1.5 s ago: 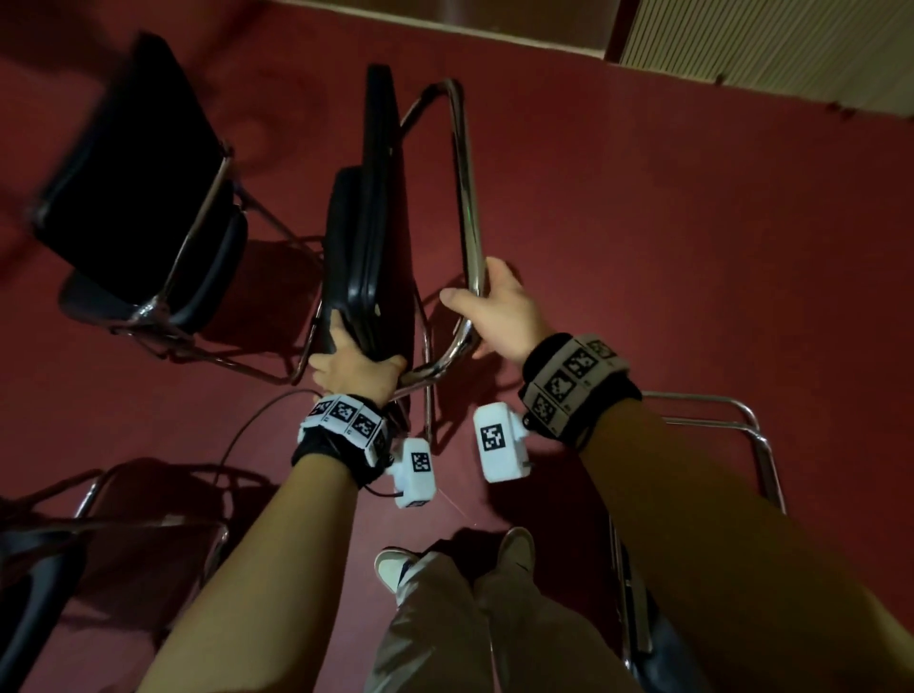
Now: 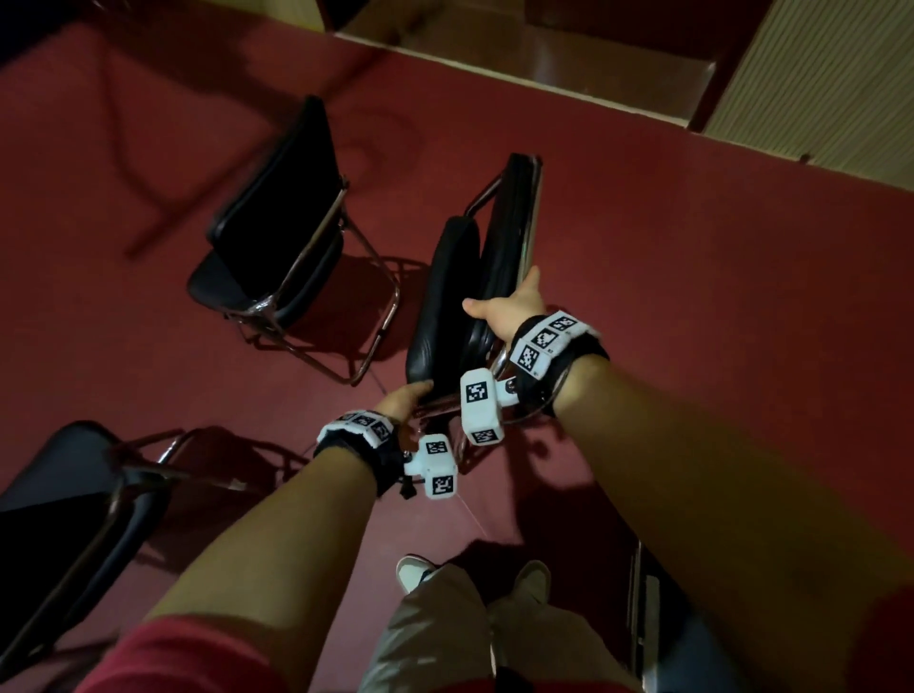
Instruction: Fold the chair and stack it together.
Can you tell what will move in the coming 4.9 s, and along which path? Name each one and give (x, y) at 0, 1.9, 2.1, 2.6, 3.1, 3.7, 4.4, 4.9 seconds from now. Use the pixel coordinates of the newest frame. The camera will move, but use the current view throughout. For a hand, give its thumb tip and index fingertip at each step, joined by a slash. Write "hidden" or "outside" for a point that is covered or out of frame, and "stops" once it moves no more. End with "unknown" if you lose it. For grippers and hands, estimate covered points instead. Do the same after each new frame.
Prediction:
black folding chair with chrome frame: (478, 293) (396, 324) (389, 334) (402, 390) (448, 408) (522, 391) (527, 400) (549, 403)
left hand: (434, 383)/(443, 403) (321, 284)/(327, 290) (334, 284)/(346, 298) (462, 349)/(479, 347) (591, 339)/(603, 331) (702, 320)/(704, 322) (685, 329)/(685, 337) (673, 339)/(670, 336)
right hand: (470, 304)/(541, 271) (454, 169)/(462, 167) (451, 179)/(464, 179) (483, 232)/(490, 230) (545, 213)/(529, 208) (625, 202)/(577, 196) (615, 246)/(584, 239) (616, 271)/(597, 265)

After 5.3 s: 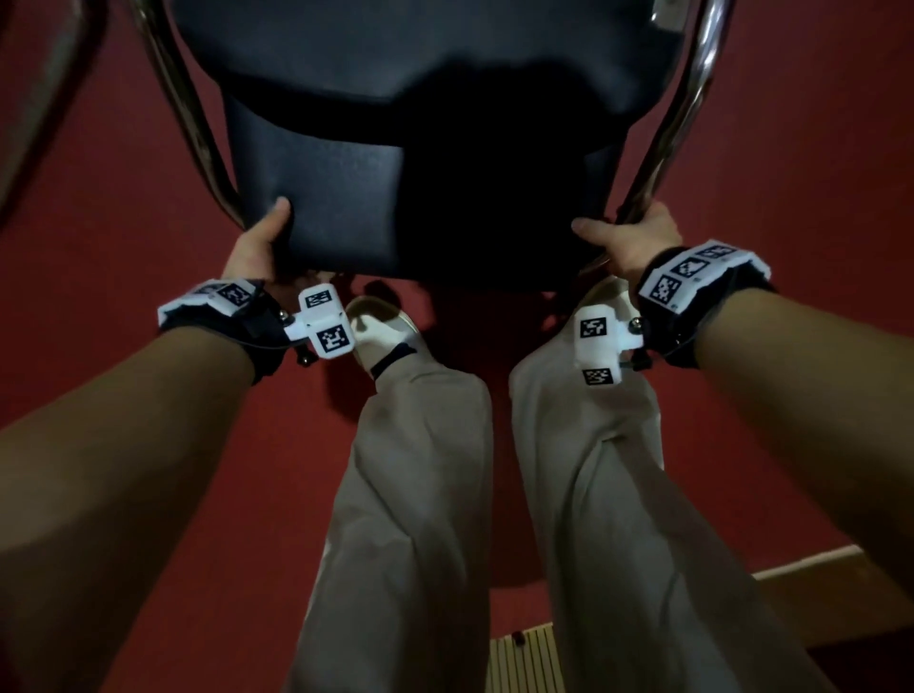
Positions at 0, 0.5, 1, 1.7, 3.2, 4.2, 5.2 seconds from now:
black folding chair with chrome frame: (436, 93) (440, 101) (420, 85) outside stops
left hand: (305, 204)/(323, 223) (327, 199)/(342, 218) (301, 206)/(316, 226) unknown
right hand: (574, 217)/(625, 211) (570, 214)/(611, 204) (562, 225)/(588, 215) unknown

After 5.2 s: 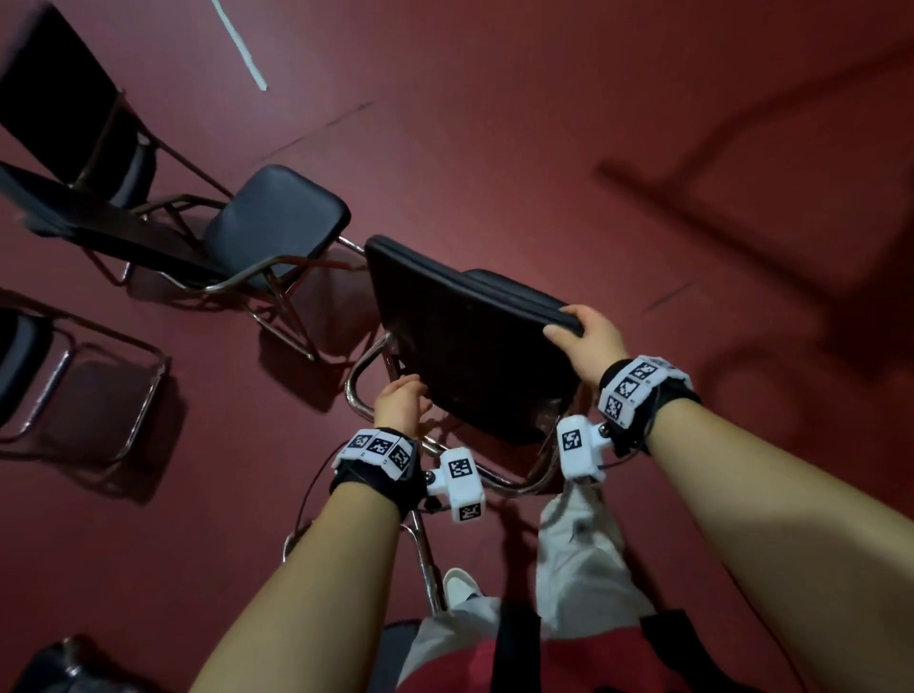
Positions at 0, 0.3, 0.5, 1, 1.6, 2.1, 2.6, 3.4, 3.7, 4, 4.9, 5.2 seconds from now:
black folding chair with chrome frame: (471, 350) (485, 346) (482, 355) (477, 370) (473, 376) (497, 354) (502, 350) (486, 366) (482, 373) (484, 380) (479, 367) (478, 364)
left hand: (427, 389)/(428, 376) (458, 378)/(464, 379) (479, 370)/(478, 376) (523, 360)/(522, 352) (539, 368)/(529, 364) (492, 417)/(487, 403) (481, 487)/(478, 487) (447, 461)/(450, 473) (457, 471)/(455, 486) (458, 477)/(453, 489) (459, 478)/(457, 477) (448, 474)/(447, 471)
right hand: (546, 327)/(558, 314) (588, 260)/(604, 255) (594, 268)/(613, 264) (588, 309)/(598, 310) (589, 338)/(604, 332) (556, 423)/(561, 432) (537, 452)/(544, 464) (561, 371)/(560, 388) (562, 344)/(581, 358) (566, 342)/(581, 354) (565, 344)/(582, 349) (568, 355)/(588, 356)

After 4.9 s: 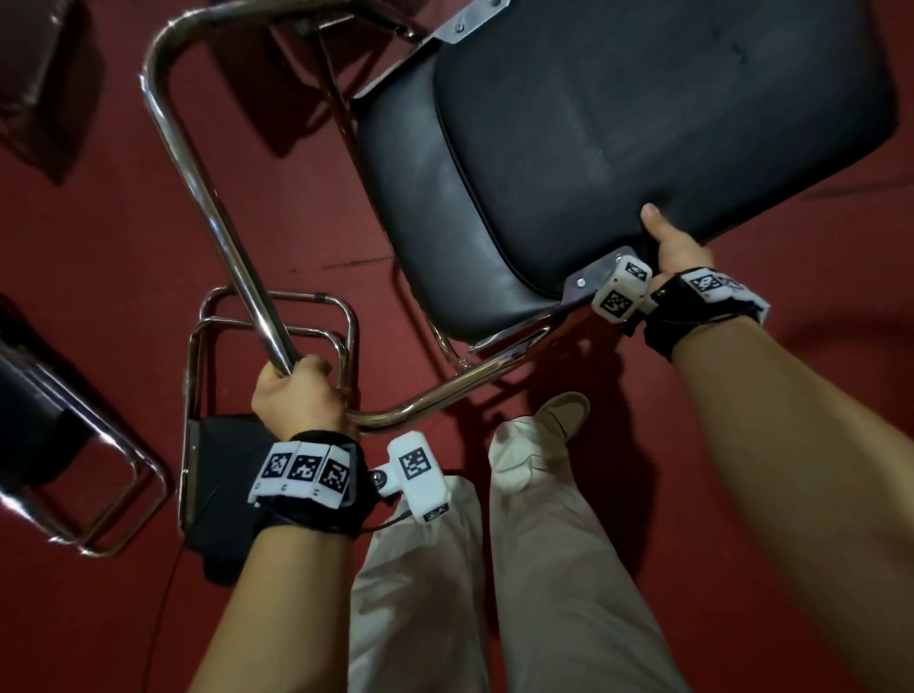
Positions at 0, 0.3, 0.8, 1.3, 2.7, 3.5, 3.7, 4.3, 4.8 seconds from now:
black folding chair with chrome frame: (507, 179) (495, 181) (314, 221) outside outside outside outside outside outside
left hand: (323, 368)/(316, 367) (290, 362)/(282, 363) (118, 409)/(102, 415) outside outside outside outside outside (261, 14)/(229, 102)
right hand: (639, 206)/(664, 228) (630, 234)/(666, 250) (501, 267)/(593, 264) (274, 298)/(396, 226) (94, 366)/(150, 386) (224, 206)/(247, 254) (283, 108)/(310, 176) outside (540, 58)/(522, 85)

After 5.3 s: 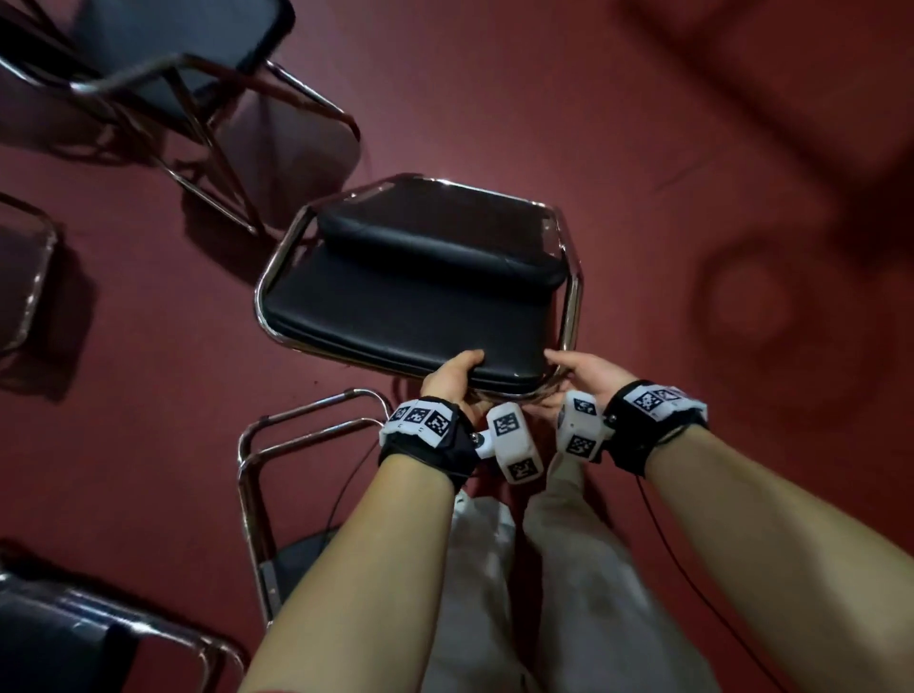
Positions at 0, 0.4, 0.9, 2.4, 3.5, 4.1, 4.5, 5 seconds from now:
black folding chair with chrome frame: (426, 279) (490, 327) (511, 380) (494, 412) (488, 270) stops
left hand: (490, 360)/(481, 369) (567, 424)/(547, 442) (563, 452)/(567, 474) (521, 475)/(525, 482) (125, 485)/(141, 483) outside outside outside
right hand: (543, 359)/(533, 385) (597, 411)/(582, 422) (596, 452)/(589, 452) (563, 464)/(562, 465) (316, 398)/(310, 406) outside outside outside

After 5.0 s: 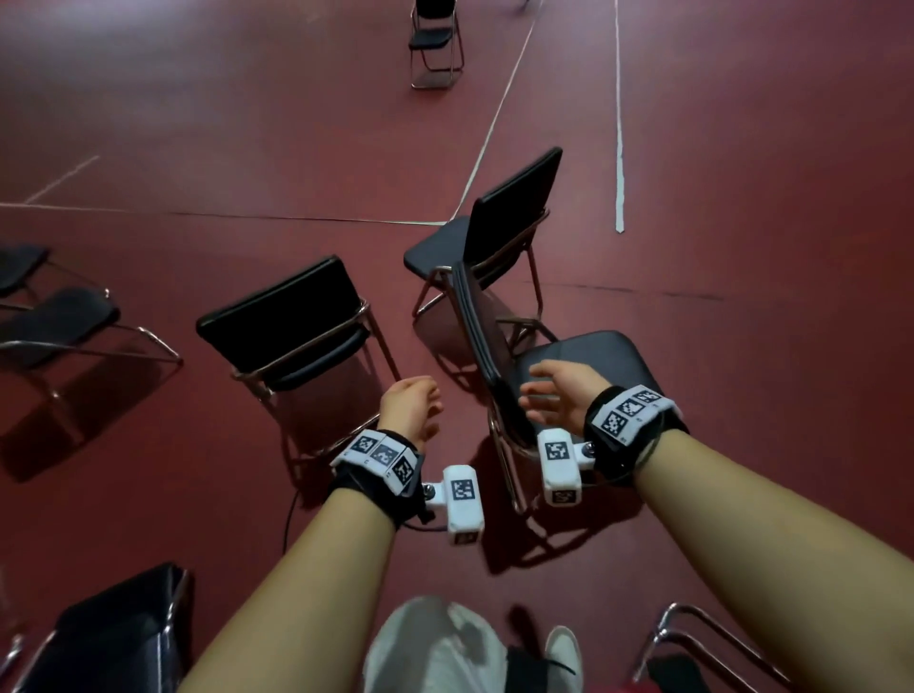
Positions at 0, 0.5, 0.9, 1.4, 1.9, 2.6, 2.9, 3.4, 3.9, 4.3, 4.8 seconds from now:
black folding chair with chrome frame: (550, 379) (550, 379) (556, 383) (559, 385) (568, 392) (575, 406) (575, 405) (596, 412) (601, 436) stops
left hand: (430, 383)/(435, 376) (439, 291)/(444, 282) (440, 285)/(447, 278) (482, 284)/(491, 280) (552, 265)/(564, 261) (567, 260)/(581, 245) (569, 261)/(583, 246) (598, 264)/(616, 246) (624, 286)/(632, 272) (580, 328)/(583, 320) (591, 340)/(582, 341)
right hand: (531, 370)/(526, 376) (495, 315)/(501, 310) (451, 338)/(483, 319) (491, 334)/(512, 317) (574, 315)/(586, 306) (598, 313)/(636, 304) (588, 314)/(634, 297) (553, 340)/(588, 351) (524, 353)/(538, 376) (515, 356)/(522, 375) (494, 373)/(520, 399)

